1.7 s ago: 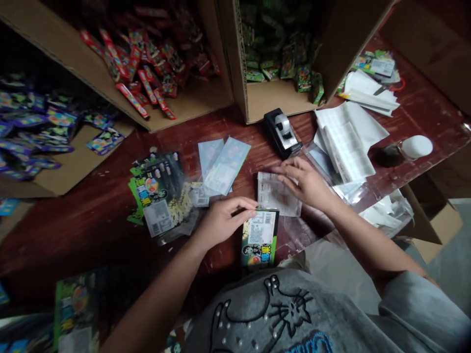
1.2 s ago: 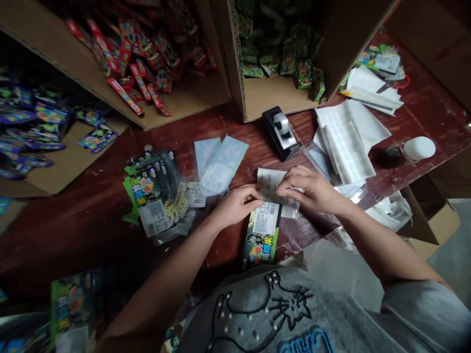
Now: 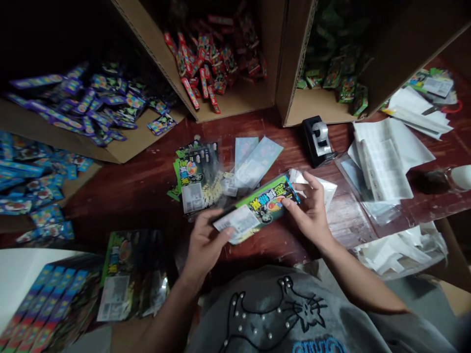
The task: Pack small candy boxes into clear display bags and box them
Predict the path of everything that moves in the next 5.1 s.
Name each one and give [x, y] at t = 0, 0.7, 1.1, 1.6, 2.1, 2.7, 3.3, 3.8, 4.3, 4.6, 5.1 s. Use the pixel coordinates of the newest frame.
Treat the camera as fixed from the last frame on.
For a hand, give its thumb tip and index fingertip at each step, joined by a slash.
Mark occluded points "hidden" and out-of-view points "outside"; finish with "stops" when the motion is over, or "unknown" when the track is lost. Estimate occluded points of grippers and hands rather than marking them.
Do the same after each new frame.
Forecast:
filled green-and-black display bag: [256, 209] [251, 248] [247, 251] [243, 254] [245, 257] [161, 255] [145, 275] [160, 264] [146, 247] [134, 267] [38, 349]
stack of filled display bags: [134, 275] [134, 275] [134, 275] [134, 275] [134, 275] [134, 275] [151, 286] [160, 279] [152, 265] [136, 286] outside
left hand: [231, 225]/[221, 211] [242, 228]/[239, 224] [235, 225]/[236, 219] [230, 226]/[232, 227] [234, 234]/[236, 232] unknown
right hand: [284, 204]/[302, 173] [263, 226]/[272, 191] [255, 224]/[264, 184] [246, 222]/[259, 182] [245, 233]/[247, 229] [155, 212]/[165, 213] [139, 232]/[152, 239] [167, 237]/[167, 230] [166, 201]/[159, 211] [158, 236]/[153, 227] [92, 317]/outside

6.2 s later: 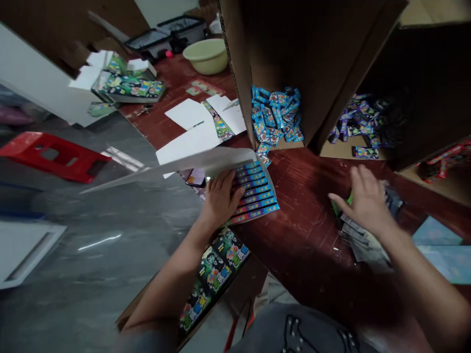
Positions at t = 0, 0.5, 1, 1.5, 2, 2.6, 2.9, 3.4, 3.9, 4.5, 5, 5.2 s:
filled green-and-black display bag: [244, 168] [234, 174] stops
stack of filled display bags: [247, 180] [237, 184] stops
clear display bag with green-and-black print: hidden hidden [369, 212] [417, 259] [412, 287] [391, 272] [389, 273] [369, 253] [397, 283] [371, 270] [366, 267] [366, 267]
left hand: [242, 188]/[236, 172] [355, 211]/[349, 196] [362, 199]/[360, 190] [418, 263]/[415, 255] [401, 301]/[400, 268] [416, 274]/[398, 256] [415, 269]/[399, 255] [400, 262]/[379, 245] [417, 292]/[399, 269] [367, 286]/[359, 259] [297, 143]/[275, 134] [283, 143]/[264, 136]
right hand: [328, 195]/[348, 168] [353, 197]/[350, 190] [381, 222]/[386, 203] [466, 265]/[468, 251] [456, 315]/[438, 307] [419, 274]/[409, 276] [418, 276]/[410, 283] [443, 279]/[456, 256] [431, 272]/[407, 275] [396, 298]/[380, 288] [372, 181]/[379, 161] [349, 150]/[368, 124]

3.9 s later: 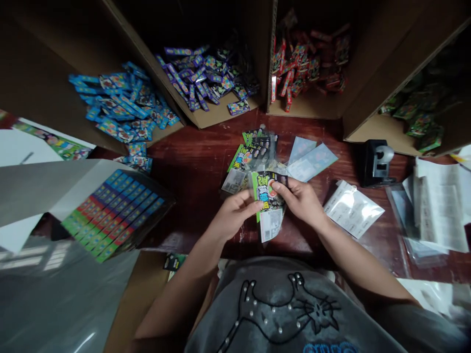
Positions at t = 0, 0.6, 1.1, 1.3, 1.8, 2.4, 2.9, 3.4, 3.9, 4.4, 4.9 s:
small blue candy box: hidden hidden hidden hidden hidden [259, 154] [298, 212] [295, 203] [293, 201] [290, 199] [288, 197]
small purple candy box: hidden hidden hidden hidden hidden [314, 173] [332, 191] [311, 195] [309, 197] [316, 183] [314, 186]
left hand: [270, 203]/[268, 193] [257, 219]/[256, 201] [163, 128]/[133, 128] [155, 133]/[126, 135] [181, 122]/[174, 122] [257, 137]/[262, 144] [307, 214]/[315, 211] [292, 211]/[298, 186] [294, 206]/[309, 188] [309, 191]/[302, 185] [318, 139]/[306, 132]
right hand: [272, 184]/[272, 194] [277, 213]/[277, 212] [238, 133]/[237, 113] [219, 113]/[220, 80] [216, 86]/[211, 80] [314, 165]/[303, 163] [339, 190]/[330, 180] [311, 211]/[311, 209] [394, 144]/[394, 139] [396, 108]/[409, 99] [386, 125]/[403, 124]

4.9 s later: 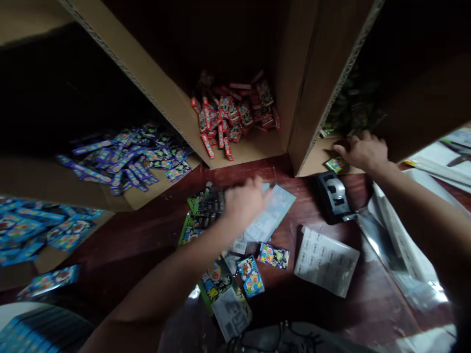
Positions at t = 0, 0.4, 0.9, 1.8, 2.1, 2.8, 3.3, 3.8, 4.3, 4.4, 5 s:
clear display bag with green-and-black print: [224, 297] [224, 297] [224, 297] [224, 297] [224, 297] [224, 297] outside outside outside outside outside
small blue candy box: [250, 276] [250, 276] [250, 276] [250, 276] [250, 276] [252, 279] [253, 282] [264, 335] [267, 326] [271, 324] [259, 319]
small purple candy box: [273, 256] [273, 256] [273, 256] [282, 319] [283, 320] [299, 320] [299, 320] [299, 320] [298, 319] [291, 316] [284, 330]
small red candy box: hidden [232, 148] [295, 311] [314, 306] [314, 306] [314, 306] [314, 306] [314, 306] [310, 314] [309, 315] [304, 325]
small green candy box: [336, 164] [333, 157] [376, 207] [339, 311] [338, 318] [340, 329] stops
left hand: [267, 191]/[254, 183] [231, 153]/[228, 145] [299, 298]/[304, 293] [291, 326]/[281, 294] [284, 337]/[292, 291] [269, 333]/[279, 274] [220, 329]/[244, 309] outside/[226, 309] outside/[242, 313] outside/[245, 311] [242, 352]/[234, 312]
right hand: [332, 149]/[347, 142] [325, 165]/[336, 148] [366, 213]/[368, 197] [335, 347]/[325, 287] [342, 349]/[328, 296] outside/[343, 290] [265, 294]/[244, 259] [273, 352]/[256, 312] outside/[283, 304] [295, 342]/[280, 300] outside/[268, 312]

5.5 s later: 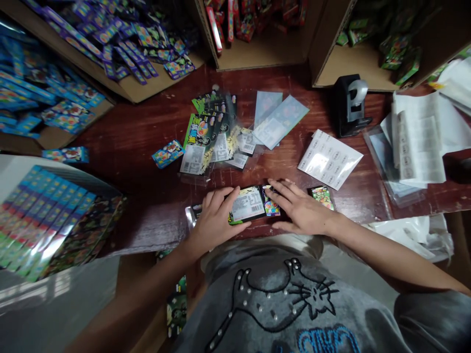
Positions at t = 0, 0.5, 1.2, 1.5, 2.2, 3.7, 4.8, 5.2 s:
clear display bag with green-and-black print: [232, 207] [243, 208] [253, 203] [260, 204] [281, 180] [289, 186] [294, 172] [294, 172]
white sticker sheet: [330, 159] [330, 159] [330, 159] [330, 159] [330, 159] [330, 159] [319, 159] [318, 157]
small green candy box: [322, 198] [323, 199] [324, 201] [302, 198] hidden hidden hidden hidden
left hand: [248, 220]/[244, 188] [253, 223]/[253, 191] [261, 219]/[262, 188] [268, 216]/[271, 185] [282, 166]/[280, 158] [285, 161]/[283, 165] [313, 127]/[306, 138] [310, 124]/[304, 138]
right hand: [271, 223]/[263, 191] [286, 218]/[273, 183] [320, 219]/[310, 181] [298, 213]/[286, 182] [296, 153]/[294, 126] [301, 160]/[299, 166] [316, 131]/[315, 128] [323, 125]/[321, 128]

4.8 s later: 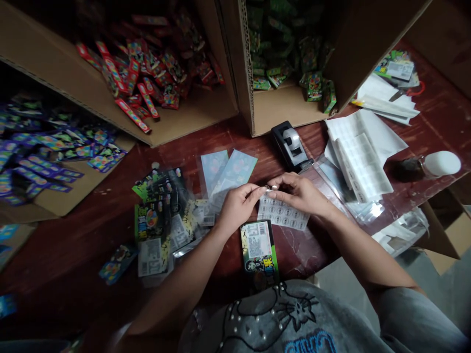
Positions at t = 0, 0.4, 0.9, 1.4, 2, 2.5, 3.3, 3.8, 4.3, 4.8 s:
clear display bag with green-and-black print: [259, 253] [259, 253] [255, 262] [247, 284] [247, 291] [246, 290] [252, 271] [247, 306] [240, 327] [239, 333]
white sticker sheet: [283, 209] [282, 208] [281, 196] stops
left hand: [264, 189]/[263, 196] [262, 185]/[262, 195] [249, 231]/[251, 226] [242, 240]/[247, 235] [245, 247]/[250, 246] [246, 250]/[248, 246] [244, 288]/[231, 263] [238, 275]/[233, 256] [230, 274]/[231, 271] [234, 281]/[234, 276]
right hand: [267, 196]/[267, 187] [271, 194]/[270, 195] [264, 223]/[255, 195] [260, 236]/[264, 190] [254, 249]/[239, 204] [255, 245]/[241, 227] [265, 239]/[281, 199] [261, 259]/[265, 228] [250, 273]/[250, 220] [258, 274]/[246, 235]

